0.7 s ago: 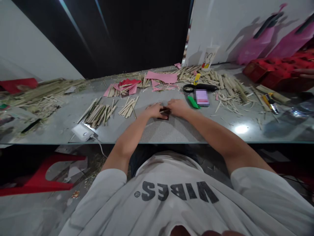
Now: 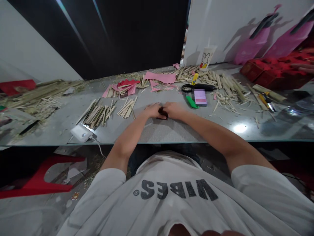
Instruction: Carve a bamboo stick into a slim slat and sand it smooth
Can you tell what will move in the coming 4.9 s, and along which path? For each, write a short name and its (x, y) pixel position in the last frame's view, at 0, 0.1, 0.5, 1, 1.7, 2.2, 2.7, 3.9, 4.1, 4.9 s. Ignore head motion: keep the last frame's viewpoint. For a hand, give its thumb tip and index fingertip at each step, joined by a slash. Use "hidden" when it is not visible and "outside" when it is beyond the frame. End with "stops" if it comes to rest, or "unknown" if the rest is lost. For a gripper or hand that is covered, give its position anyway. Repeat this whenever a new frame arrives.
right hand: (166, 113)/(165, 113) (165, 114)/(164, 114) (166, 114)/(164, 114) (168, 111)/(166, 113) (168, 112)/(166, 113) (168, 113)/(166, 113) (171, 109)/(170, 111) (165, 114)/(165, 114) (172, 107)/(171, 108) (167, 112)/(166, 113)

